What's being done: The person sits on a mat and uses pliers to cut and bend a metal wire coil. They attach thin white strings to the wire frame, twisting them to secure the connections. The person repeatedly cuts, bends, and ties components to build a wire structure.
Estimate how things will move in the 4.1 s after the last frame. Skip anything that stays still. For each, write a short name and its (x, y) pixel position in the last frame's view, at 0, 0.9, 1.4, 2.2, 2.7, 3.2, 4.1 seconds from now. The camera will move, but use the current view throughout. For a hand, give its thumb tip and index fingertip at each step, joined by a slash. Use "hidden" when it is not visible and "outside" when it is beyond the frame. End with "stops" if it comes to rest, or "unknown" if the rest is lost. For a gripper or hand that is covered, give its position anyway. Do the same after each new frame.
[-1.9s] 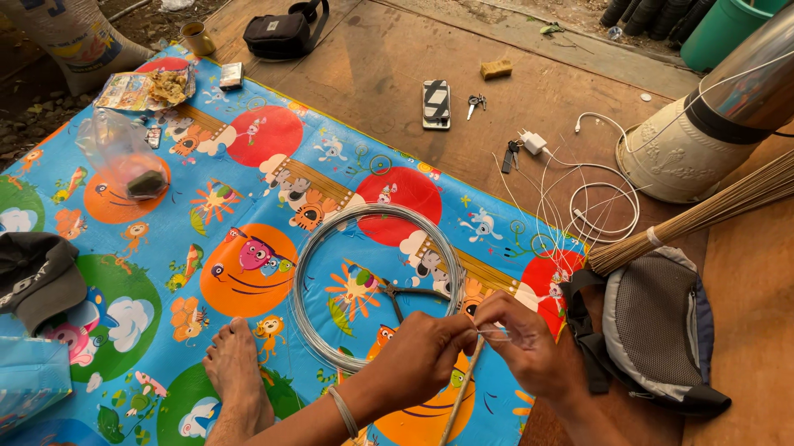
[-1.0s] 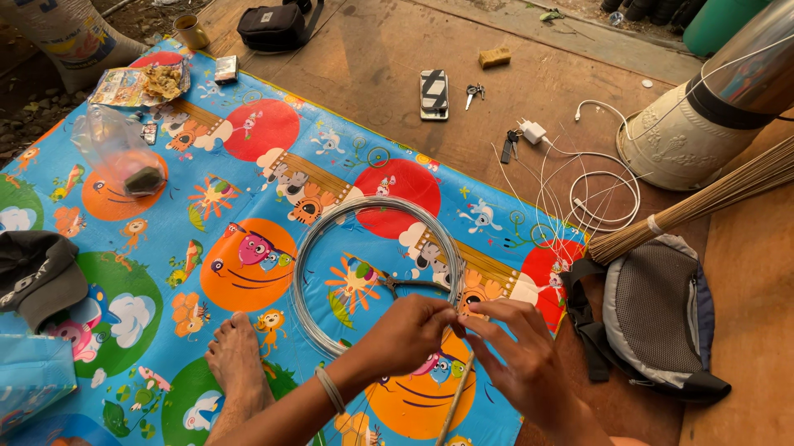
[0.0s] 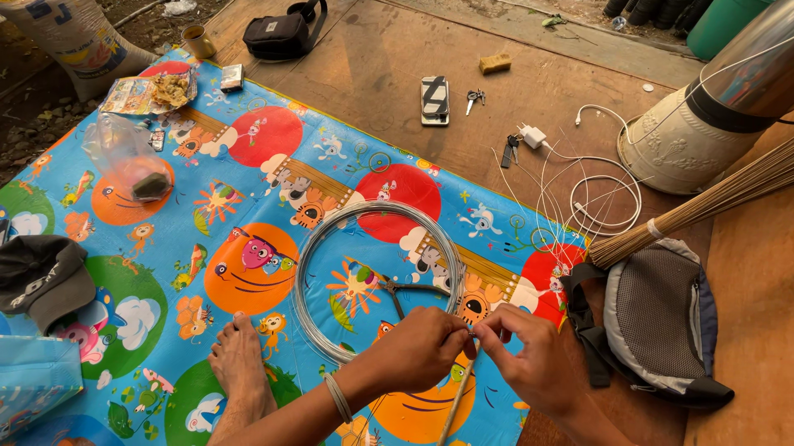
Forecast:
thin white string: (471, 331) (456, 322) (465, 331) (466, 327) (461, 340) (463, 335) (454, 336)
left hand: (465, 335)/(466, 357) (451, 346)/(450, 353) (443, 362)/(450, 339) (464, 324)/(454, 359) (439, 361)/(440, 357) (445, 355)/(452, 354) (429, 362)/(436, 350)
right hand: (479, 331)/(483, 340) (470, 337)/(464, 318) (474, 334)/(465, 345) (473, 340)/(476, 314) (467, 352)/(468, 343) (477, 346)/(467, 334) (460, 348)/(458, 337)

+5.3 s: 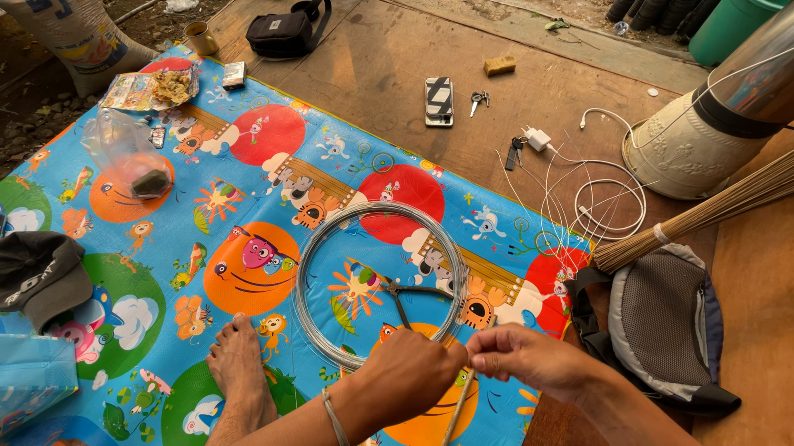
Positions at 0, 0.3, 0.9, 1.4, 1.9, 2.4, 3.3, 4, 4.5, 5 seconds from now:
black-handled pliers: (402, 292) (402, 292) (418, 289) (416, 283) (490, 310) (542, 271) (486, 282) (434, 302) (437, 300) (438, 307)
thin white string: (469, 359) (479, 356) (408, 292) (418, 293) (428, 300) (455, 325) (418, 265) (418, 267) (418, 275) (418, 289)
left hand: (441, 373)/(438, 368) (476, 363)/(475, 387) (404, 289)/(414, 311) (417, 294)/(435, 306) (426, 297)/(439, 310) (443, 319)/(449, 348) (415, 260)/(422, 269) (413, 267)/(418, 287) (414, 272)/(417, 297) (416, 279)/(418, 305)
right hand: (472, 361)/(468, 369) (485, 348)/(483, 354) (409, 334)/(424, 292) (421, 301)/(415, 307) (496, 356)/(470, 328) (497, 306)/(493, 282) (464, 298)/(490, 269) (428, 311)/(448, 289) (434, 308)/(453, 290) (440, 313)/(457, 296)

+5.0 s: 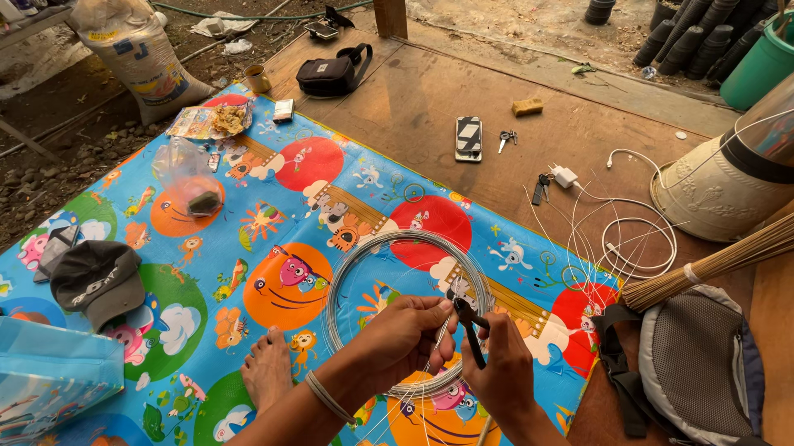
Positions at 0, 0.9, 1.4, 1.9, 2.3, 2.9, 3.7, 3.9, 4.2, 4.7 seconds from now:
black-handled pliers: (470, 326) (538, 349) (561, 340) stops
thin white string: (449, 310) (427, 296) (437, 228) (415, 231) (431, 235) (394, 275) (476, 332) (469, 342) (472, 349) (449, 342)
left hand: (448, 301)/(449, 325) (425, 254)/(441, 263) (433, 206)/(448, 215) (388, 177)/(403, 183) (410, 175)/(423, 186) (315, 182)/(319, 184) (452, 362)/(467, 333) (453, 359)/(459, 347) (451, 359)/(465, 351) (449, 338)/(454, 348)
right hand: (467, 337)/(485, 321) (528, 341)/(545, 332) (442, 250)/(423, 244) (423, 254)/(433, 277) (436, 240)/(443, 269) (458, 321)/(464, 352) (476, 344)/(494, 363) (472, 349)/(494, 369) (474, 348)/(493, 368) (500, 322)/(499, 324)

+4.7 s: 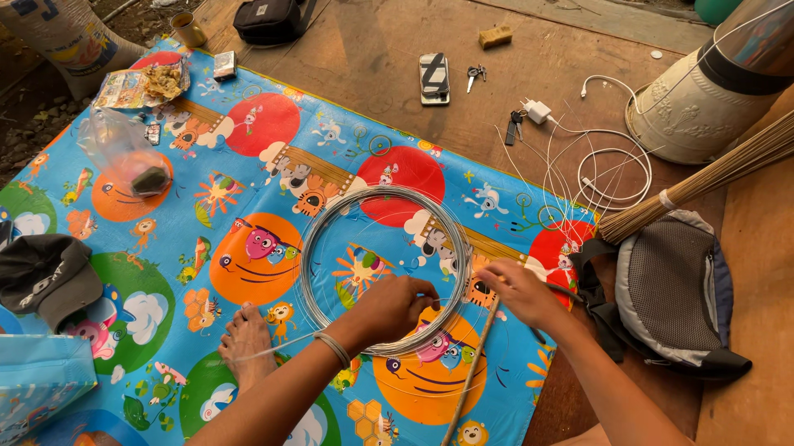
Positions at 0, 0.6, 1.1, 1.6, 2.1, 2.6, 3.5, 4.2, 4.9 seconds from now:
black-handled pliers: (546, 304) (546, 304) (492, 340) (443, 341) (433, 342) (431, 340) (432, 343) (524, 300) (525, 300)
thin white string: (428, 304) (408, 301) (409, 294) (422, 293) (423, 297) (423, 297) (422, 300) (225, 317) (238, 317)
left hand: (428, 301)/(434, 309) (402, 297)/(404, 308) (404, 297)/(412, 301) (411, 298)/(423, 304) (421, 298)/(433, 305) (416, 300)/(427, 311) (412, 303)/(425, 313) (286, 307)/(291, 305) (254, 338)/(248, 311)
right hand: (481, 275)/(481, 277) (528, 352)/(550, 300) (502, 375)/(491, 358) (452, 369)/(451, 357) (447, 365)/(443, 353) (449, 362)/(443, 358) (453, 364)/(453, 365) (526, 324)/(551, 308) (515, 326)/(552, 311)

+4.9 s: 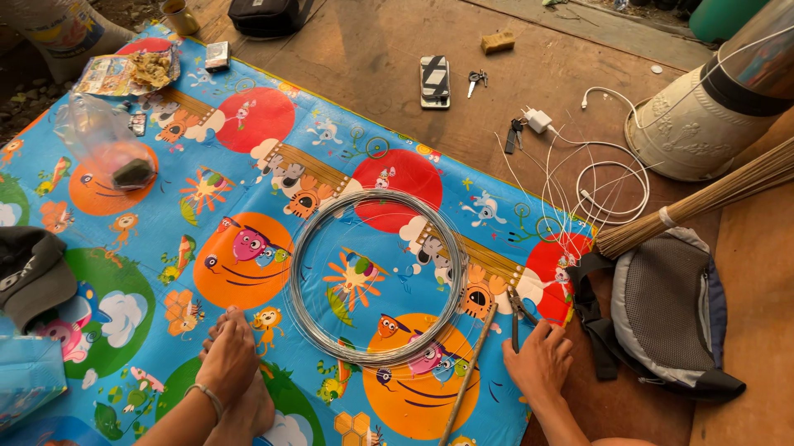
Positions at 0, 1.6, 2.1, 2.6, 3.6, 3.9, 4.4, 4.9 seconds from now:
black-handled pliers: (520, 317) (517, 333) stops
thin white string: (221, 325) (689, 247) hidden hidden (551, 244) (537, 246) (497, 244) (480, 239)
left hand: (237, 347)/(232, 319) (209, 347)/(210, 293) (202, 372)/(186, 342) (210, 353)/(209, 334) (535, 279)/(523, 233) (532, 260)/(506, 230) (492, 260)/(482, 239) (470, 255)/(462, 238)
right hand: (506, 341)/(543, 326) (714, 262)/(712, 257) outside outside (581, 229)/(564, 225) (562, 238)/(547, 220) (514, 259)/(511, 233) (499, 261)/(498, 239)

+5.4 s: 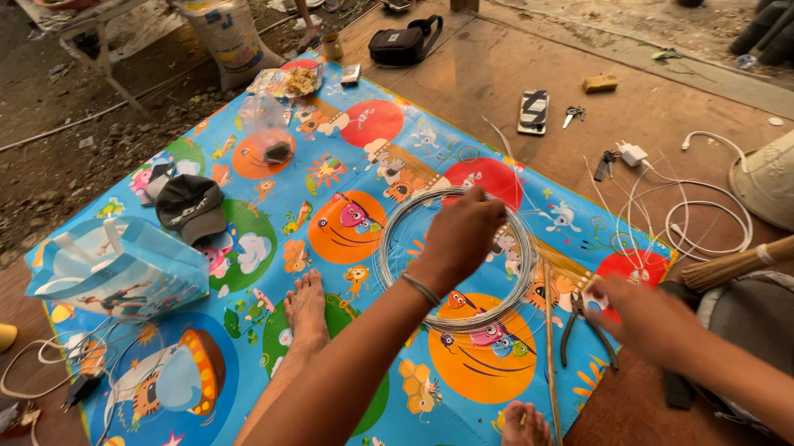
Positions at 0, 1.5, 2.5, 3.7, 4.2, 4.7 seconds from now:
thin white string: (506, 213) (407, 187) (470, 161) (536, 190) (534, 191) (521, 188)
left hand: (504, 221)/(502, 219) (404, 206)/(402, 205) (461, 171)/(460, 172) (528, 204)/(517, 189) (510, 186)/(520, 198) (510, 190)/(513, 200)
right hand: (595, 317)/(599, 298) (432, 357)/(437, 336) (479, 369)/(486, 365) (543, 211)/(547, 203) (545, 205)/(547, 195) (530, 200)/(530, 188)

